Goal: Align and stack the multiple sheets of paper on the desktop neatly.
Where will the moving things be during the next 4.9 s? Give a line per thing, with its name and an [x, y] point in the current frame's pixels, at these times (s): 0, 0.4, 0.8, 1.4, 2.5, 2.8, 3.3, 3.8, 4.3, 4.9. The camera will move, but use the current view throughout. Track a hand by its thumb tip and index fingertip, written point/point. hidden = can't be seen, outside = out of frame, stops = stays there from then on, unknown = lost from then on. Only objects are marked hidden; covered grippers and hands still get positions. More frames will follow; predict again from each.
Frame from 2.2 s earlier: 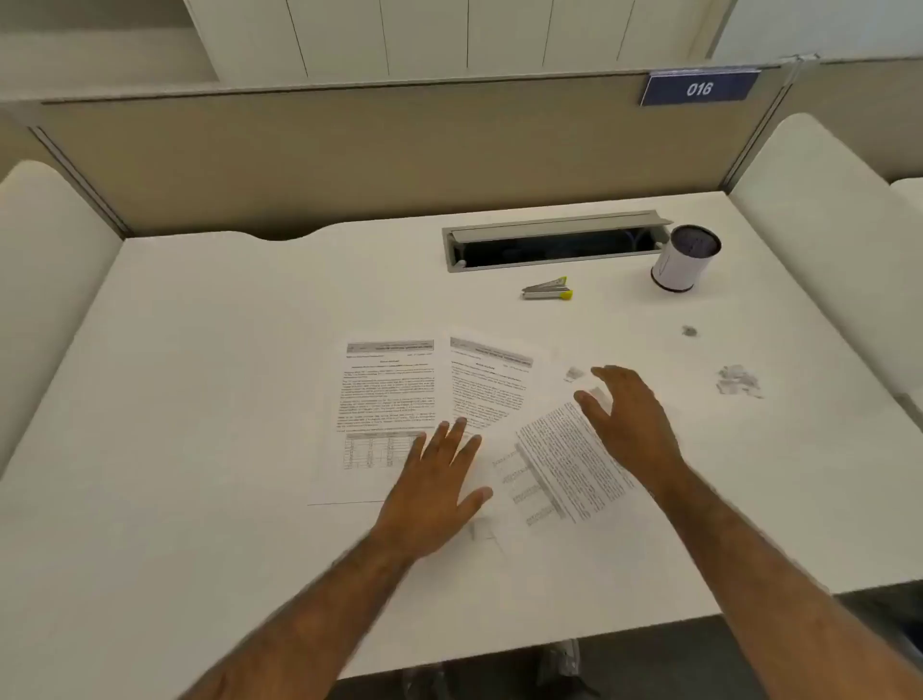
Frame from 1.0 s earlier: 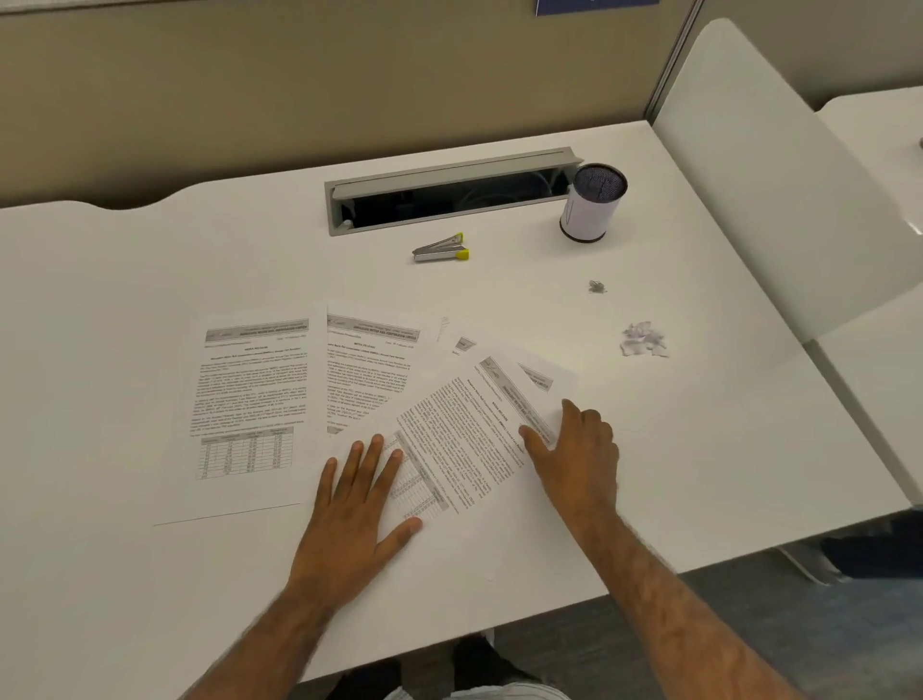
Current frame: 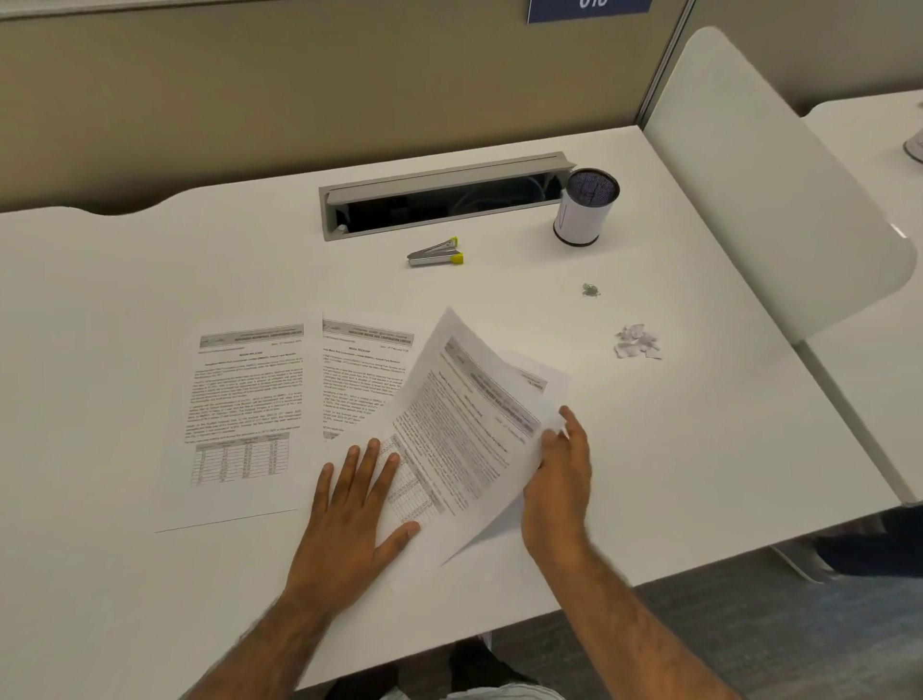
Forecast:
printed paper sheets: [447, 440] [453, 456] [455, 473] [453, 485] [483, 407] [444, 328] [430, 358] [405, 363] [241, 425] [240, 428]
printed paper sheet: [531, 378] [531, 378] [508, 377] [483, 376] [488, 234] [455, 255] hidden hidden hidden hidden
left hand: [413, 521]/[390, 456] [414, 510]/[389, 446] [402, 433]/[403, 412] [405, 444]/[412, 425] [427, 355]/[427, 333] [362, 320]/[364, 282] [385, 374]/[372, 338] [341, 359]/[341, 350] [198, 407]/[191, 403] [203, 417]/[194, 409]
right hand: [550, 428]/[554, 404] [521, 441]/[525, 418] [564, 388]/[521, 397] [524, 422]/[551, 375] [559, 353]/[553, 328] [502, 330]/[510, 282] [474, 379]/[488, 328] [481, 369]/[475, 373] [299, 409]/[305, 422] [256, 382]/[288, 385]

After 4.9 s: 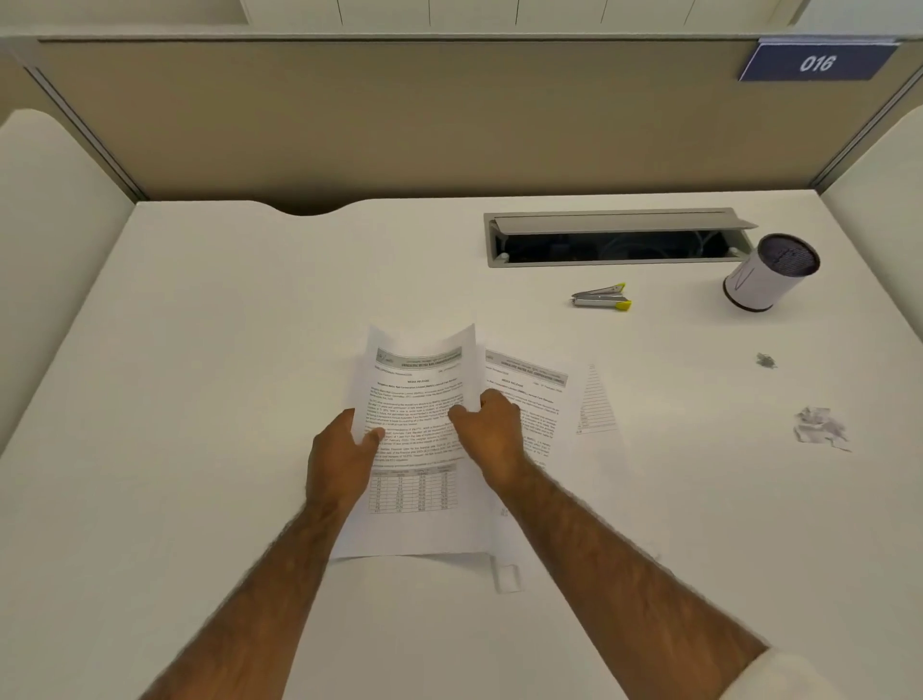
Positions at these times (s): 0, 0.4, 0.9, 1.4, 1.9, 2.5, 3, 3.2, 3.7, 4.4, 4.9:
printed paper sheets: [415, 445] [419, 443] [473, 411] [518, 395] [505, 387] [475, 463] [474, 460] [476, 460] [520, 417] [550, 393] [540, 459]
printed paper sheet: [531, 416] [531, 416] [531, 416] [531, 416] [544, 431] [557, 448] [551, 423] [551, 424] hidden hidden hidden
left hand: [382, 426]/[369, 415] [383, 425]/[371, 416] [405, 370]/[416, 351] [482, 380]/[470, 358] [459, 386]/[452, 368] [441, 436]/[431, 427] [444, 437]/[432, 427] [446, 438]/[432, 428] [470, 394]/[473, 375] [501, 406]/[494, 383] [492, 454]/[484, 437]
right hand: [449, 405]/[462, 410] [466, 420]/[456, 409] [538, 396]/[530, 365] [564, 406]/[567, 366] [557, 402]/[554, 380] [519, 457]/[551, 431] [521, 436]/[575, 402] [533, 450]/[552, 432] [595, 418]/[583, 391] [604, 412]/[597, 387] [593, 441]/[597, 449]

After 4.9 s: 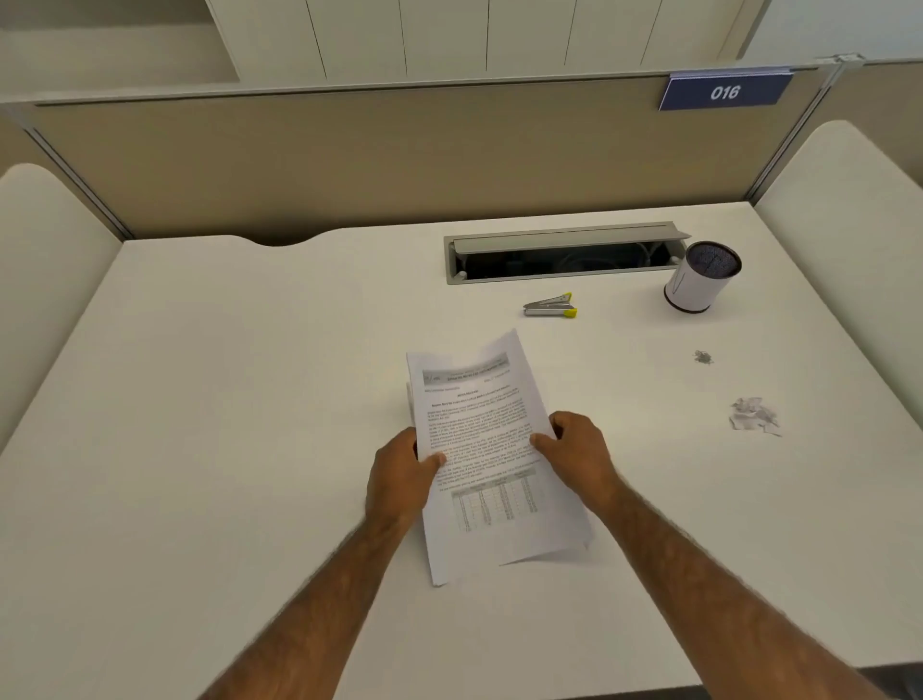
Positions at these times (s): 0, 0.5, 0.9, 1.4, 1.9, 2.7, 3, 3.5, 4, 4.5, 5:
printed paper sheets: [487, 455] [484, 470] [484, 470] [486, 468] [490, 432] [492, 380] [491, 381] [460, 389] [495, 428] [485, 388] [480, 390]
face-down paper sheet: [548, 556] [548, 556] [548, 556] [549, 466] hidden hidden hidden hidden hidden hidden hidden
left hand: [442, 452]/[437, 438] [453, 465]/[442, 439] [456, 466]/[440, 441] [449, 467]/[432, 446] [429, 422]/[413, 414] [448, 346]/[440, 334] [439, 349]/[444, 340] [385, 358]/[385, 352] [365, 384]/[380, 388] [415, 371]/[417, 365] [417, 388]/[411, 381]
right hand: [534, 435]/[539, 443] [527, 447]/[536, 445] [515, 450]/[544, 423] [540, 403]/[547, 415] [536, 423]/[524, 405] [535, 372]/[529, 344] [538, 372]/[531, 348] [548, 412]/[535, 394] [572, 416]/[563, 396] [560, 385]/[560, 365] [569, 404]/[556, 382]

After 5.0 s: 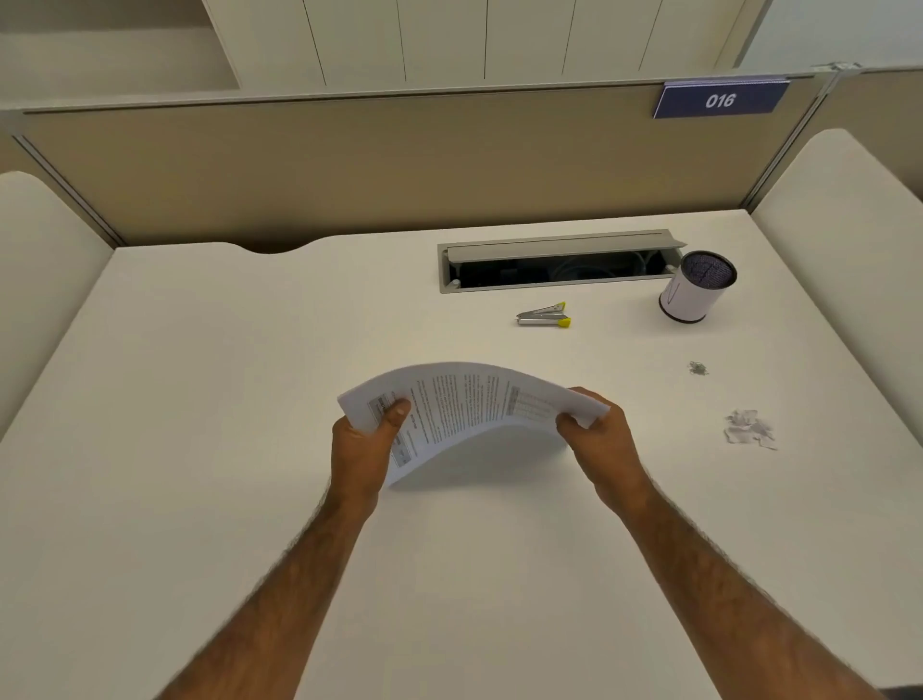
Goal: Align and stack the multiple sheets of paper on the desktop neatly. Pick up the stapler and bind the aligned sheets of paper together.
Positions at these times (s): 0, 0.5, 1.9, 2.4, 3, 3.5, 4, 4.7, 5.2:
printed paper sheets: [467, 404] [468, 406] [479, 425] [452, 441] [464, 450] [459, 407] [485, 374] [491, 368] [505, 377]
small yellow-tipped stapler: [544, 316] [544, 316] [544, 316] [544, 316] [537, 333] [566, 418] [447, 589] [449, 524] [455, 510]
left hand: [404, 402]/[398, 394] [403, 406]/[394, 396] [407, 424]/[414, 421] [387, 437]/[396, 436] [397, 444]/[406, 441] [396, 406]/[403, 398] [410, 383]/[413, 371] [414, 372]/[420, 361] [427, 379]/[435, 370]
right hand: [558, 419]/[545, 397] [566, 415]/[553, 392] [569, 424]/[552, 417] [566, 344]/[572, 327] [539, 330]/[547, 328] [576, 432]/[576, 430] [443, 581]/[401, 558] [457, 478]/[417, 505] [455, 464]/[428, 482]

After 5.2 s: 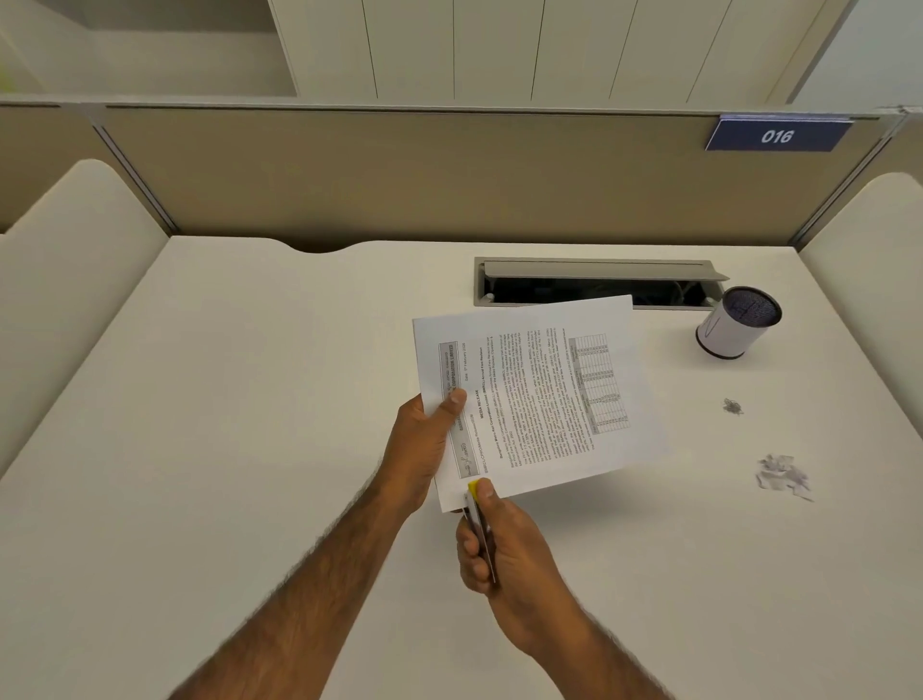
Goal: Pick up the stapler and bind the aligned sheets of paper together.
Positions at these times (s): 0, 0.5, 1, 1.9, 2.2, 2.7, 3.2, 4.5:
printed paper sheets: [537, 398] [536, 402] [537, 402] [541, 396] [537, 389] [557, 463] [547, 481] [508, 539]
small yellow-tipped stapler: [480, 528] [476, 519] [477, 514] [481, 499] [492, 524] [607, 364] [646, 428] [630, 497]
left hand: [458, 392]/[468, 384] [461, 395]/[469, 386] [461, 394]/[469, 386] [470, 387]/[480, 382] [466, 381]/[473, 373] [495, 408]/[504, 414] [444, 418]/[452, 419] [466, 483]/[467, 450]
right hand: [481, 480]/[451, 495] [480, 483]/[454, 491] [479, 482]/[454, 491] [453, 496]/[458, 472] [466, 532]/[473, 531] [579, 384]/[593, 365] [612, 439]/[634, 435] [608, 485]/[612, 511]

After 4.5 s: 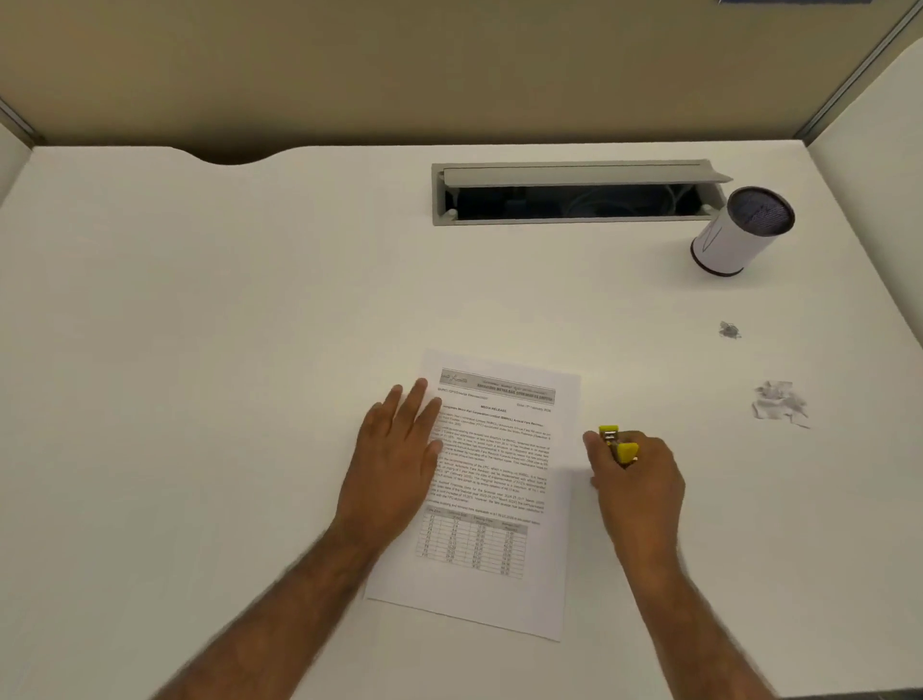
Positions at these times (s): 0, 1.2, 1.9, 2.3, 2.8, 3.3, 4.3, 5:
small yellow-tipped stapler: [620, 447] [505, 446] [499, 385] [495, 385] [446, 383] [442, 383] [436, 382] [452, 373]
left hand: [430, 439]/[430, 400] [439, 465]/[427, 413] stops
right hand: [593, 432]/[598, 460] [518, 474]/[508, 433] [506, 415]/[490, 392] [479, 393]/[484, 390] [450, 383]/[441, 371] [437, 386]/[410, 366] [437, 376]/[423, 380] [453, 368]/[445, 375]

